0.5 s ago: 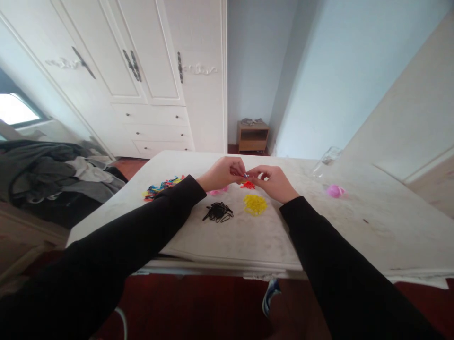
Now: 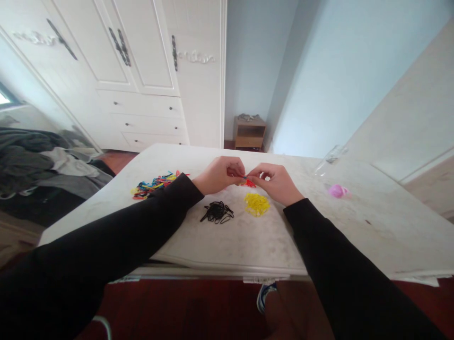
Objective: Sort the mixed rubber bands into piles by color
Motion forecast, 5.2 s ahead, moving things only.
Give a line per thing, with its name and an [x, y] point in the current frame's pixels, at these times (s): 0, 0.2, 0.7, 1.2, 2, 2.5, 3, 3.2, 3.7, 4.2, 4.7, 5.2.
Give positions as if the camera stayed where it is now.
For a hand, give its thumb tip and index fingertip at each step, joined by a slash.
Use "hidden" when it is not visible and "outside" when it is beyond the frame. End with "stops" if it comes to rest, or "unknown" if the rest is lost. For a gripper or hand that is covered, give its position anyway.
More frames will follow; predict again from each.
blue rubber band: [245, 177] [250, 170] [250, 170] [249, 172] [240, 165] hidden hidden hidden hidden hidden hidden hidden
red rubber band: hidden hidden hidden hidden hidden hidden [235, 175] [243, 180] [247, 179] [250, 179] [250, 172] [250, 170]
yellow rubber band: hidden hidden hidden hidden hidden hidden [232, 175] [240, 181] hidden hidden hidden [249, 173]
left hand: [246, 183]/[242, 178] [246, 173]/[245, 170] [241, 165]/[241, 169] [247, 173]/[243, 176] [239, 168]/[236, 170] [226, 156]/[222, 160] [235, 174]/[247, 164] [241, 183]/[251, 169] [249, 190]/[255, 172] [246, 192]/[256, 174] [250, 177]/[248, 173] [247, 171]/[245, 173]
right hand: [249, 177]/[248, 180] [255, 170]/[255, 173] [253, 169]/[255, 172] [252, 171]/[255, 174] [263, 161]/[264, 165] [263, 163]/[264, 168] [254, 172]/[256, 175] [248, 175]/[247, 172] [244, 182]/[246, 184] [252, 173]/[254, 176] [254, 170]/[257, 174] [252, 174]/[253, 172]

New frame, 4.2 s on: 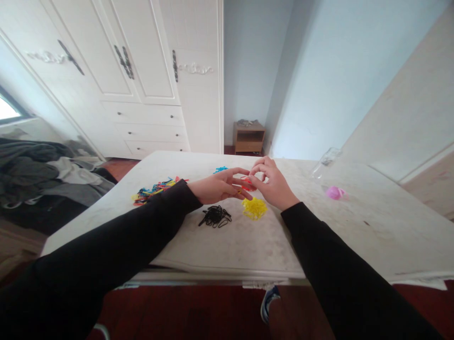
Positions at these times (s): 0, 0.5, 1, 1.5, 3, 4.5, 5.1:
red rubber band: [246, 182] [246, 176] [246, 174] [245, 174] [255, 176] hidden hidden
yellow rubber band: hidden hidden [245, 177] hidden [232, 179] [240, 187] [243, 181]
left hand: [243, 195]/[252, 177] [246, 181]/[244, 177] [243, 175]/[241, 177] [243, 176]/[240, 178] [229, 185]/[239, 165] [243, 191]/[250, 170] [239, 192]/[253, 163]
right hand: [248, 176]/[250, 180] [250, 174]/[253, 177] [249, 178]/[249, 175] [249, 173]/[250, 176] [255, 178]/[257, 179] [240, 182]/[239, 184] [245, 176]/[244, 174]

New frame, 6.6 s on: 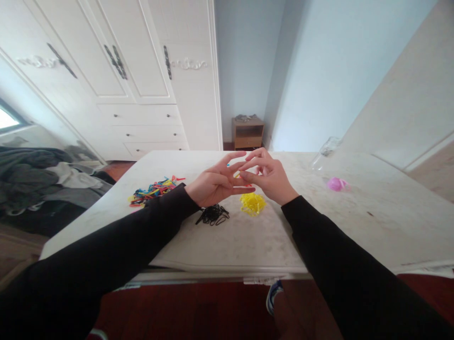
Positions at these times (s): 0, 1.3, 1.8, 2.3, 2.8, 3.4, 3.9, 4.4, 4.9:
yellow rubber band: [237, 175] [238, 175] [238, 176] [238, 176] [240, 173] [242, 170] [252, 163] [247, 165] [249, 189]
left hand: [233, 191]/[249, 155] [236, 192]/[250, 155] [236, 195]/[249, 154] [234, 192]/[249, 153] [245, 180]/[243, 169] [247, 176]/[242, 173] [246, 176]/[238, 177] [239, 168]/[237, 167] [231, 164]/[233, 162]
right hand: [239, 174]/[239, 172] [240, 173]/[241, 172] [239, 173]/[240, 171] [239, 174]/[241, 173] [239, 171]/[243, 171] [242, 170]/[244, 170] [264, 152]/[266, 154] [251, 163]/[252, 166] [251, 187]/[249, 190]

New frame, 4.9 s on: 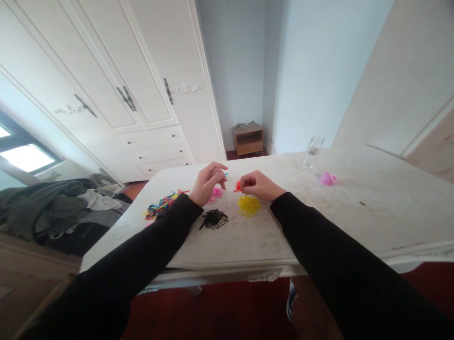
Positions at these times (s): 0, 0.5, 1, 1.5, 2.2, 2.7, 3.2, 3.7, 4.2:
left hand: [224, 173]/[226, 171] [212, 168]/[212, 168] [173, 202]/[167, 199] [167, 199]/[166, 199] [159, 199]/[156, 200] [166, 198]/[163, 195] [200, 193]/[195, 189] [232, 184]/[232, 175] [233, 189]/[235, 174]
right hand: [244, 192]/[243, 194] [245, 188]/[246, 193] [251, 179]/[254, 187] [253, 177]/[256, 187] [252, 179]/[255, 188] [252, 179]/[256, 188] [250, 178]/[256, 187] [238, 184]/[240, 181] [239, 182]/[238, 184]

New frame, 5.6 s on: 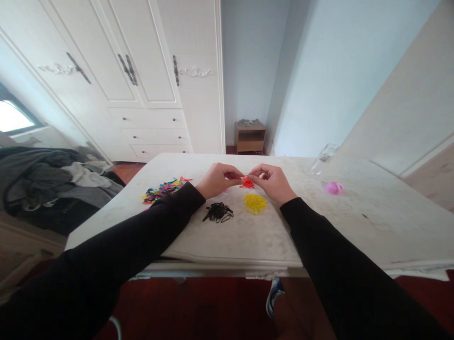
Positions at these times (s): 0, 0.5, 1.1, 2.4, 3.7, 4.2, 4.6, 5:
red rubber band: [245, 177] [245, 177] [246, 176] [247, 176] [245, 180] [247, 177] [255, 167] [258, 168]
right hand: [246, 176]/[249, 177] [246, 177]/[249, 178] [250, 176]/[249, 177] [252, 173]/[253, 175] [243, 182]/[245, 182] [248, 176]/[250, 179] [271, 163]/[272, 165] [262, 168]/[263, 171]

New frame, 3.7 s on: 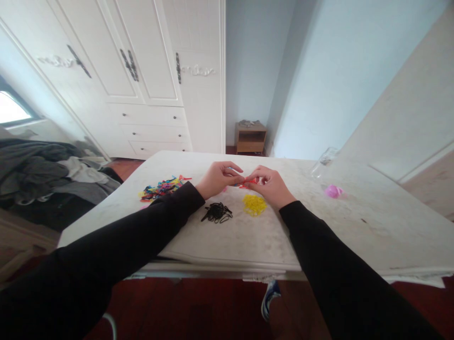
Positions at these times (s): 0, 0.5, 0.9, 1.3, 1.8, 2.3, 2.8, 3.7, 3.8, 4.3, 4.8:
red rubber band: [245, 180] [247, 177] [256, 168] [258, 169] [257, 174] hidden hidden hidden hidden hidden hidden
blue rubber band: hidden hidden [234, 181] [234, 182] [234, 185] [239, 178] [245, 179] [242, 172] [235, 164] [223, 170] hidden
left hand: [248, 180]/[242, 174] [246, 182]/[242, 181] [244, 178]/[237, 179] [246, 178]/[240, 174] [247, 180]/[241, 175] [246, 178]/[238, 172] [247, 183]/[240, 176] [239, 173]/[235, 173] [233, 166]/[230, 169] [222, 166]/[218, 168] [205, 148]/[204, 150]
right hand: [244, 183]/[245, 183] [249, 177]/[250, 180] [272, 164]/[273, 166] [263, 169]/[263, 172] [259, 176]/[254, 175] [254, 174]/[254, 177] [246, 181]/[247, 184] [254, 172]/[255, 175] [257, 169]/[258, 172] [257, 171]/[259, 176] [260, 171]/[262, 178]

